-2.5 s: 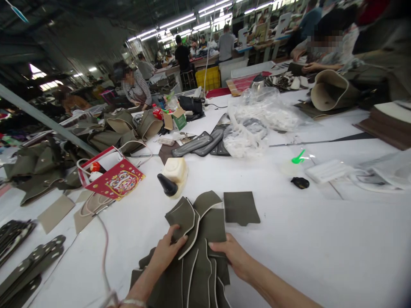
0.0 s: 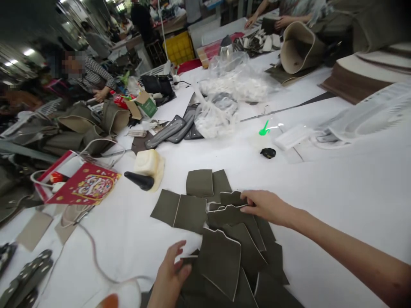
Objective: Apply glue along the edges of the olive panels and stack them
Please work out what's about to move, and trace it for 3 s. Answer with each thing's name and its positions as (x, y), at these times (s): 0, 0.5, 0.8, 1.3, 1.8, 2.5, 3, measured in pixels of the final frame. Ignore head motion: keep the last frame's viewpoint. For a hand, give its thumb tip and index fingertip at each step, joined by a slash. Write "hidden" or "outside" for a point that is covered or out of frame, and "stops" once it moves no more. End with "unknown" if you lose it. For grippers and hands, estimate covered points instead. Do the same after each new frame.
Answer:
pile of olive panels: (234, 257) (212, 261) stops
olive panel: (220, 183) (220, 183) (220, 183) (251, 198) (292, 244) stops
olive panel: (200, 183) (199, 183) (193, 178) (215, 183) (267, 241) hidden hidden
olive panel: (166, 207) (166, 207) (169, 202) (170, 197) (174, 193) (242, 236) hidden
olive panel: (191, 214) (191, 214) (191, 214) (192, 214) (185, 215) (255, 265) (278, 267)
left hand: (187, 265)/(185, 243) (173, 237)/(157, 230) (181, 213)/(153, 210) (183, 208)/(162, 202) (169, 203)/(170, 206) (232, 275)/(227, 264) outside
right hand: (243, 208)/(243, 203) (208, 174)/(212, 169) (200, 176)/(204, 176) (231, 175)/(241, 174) (226, 252)/(224, 243) unknown

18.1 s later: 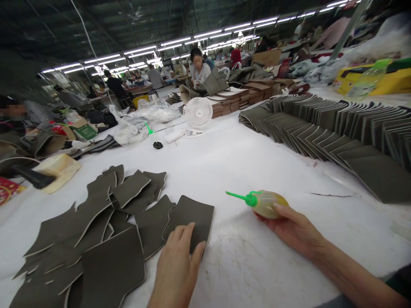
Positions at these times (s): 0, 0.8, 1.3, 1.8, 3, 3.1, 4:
glue bottle with green nozzle: (267, 204) (262, 201) (260, 205) (262, 203) (263, 207) (264, 207) (259, 202)
right hand: (272, 203)/(262, 194) (267, 196)/(255, 190) (266, 200)/(255, 194) (266, 198)/(255, 192) (259, 209)/(257, 192) (259, 208)/(259, 191) (252, 205)/(256, 187)

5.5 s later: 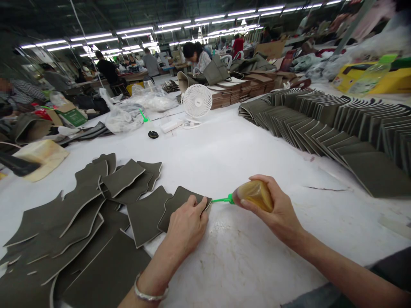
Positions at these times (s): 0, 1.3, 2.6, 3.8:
glue bottle with green nozzle: (253, 196) (249, 212) (244, 231) (250, 194)
right hand: (243, 200)/(251, 182) (240, 212)/(245, 193) (236, 234)/(239, 210) (242, 198)/(249, 181)

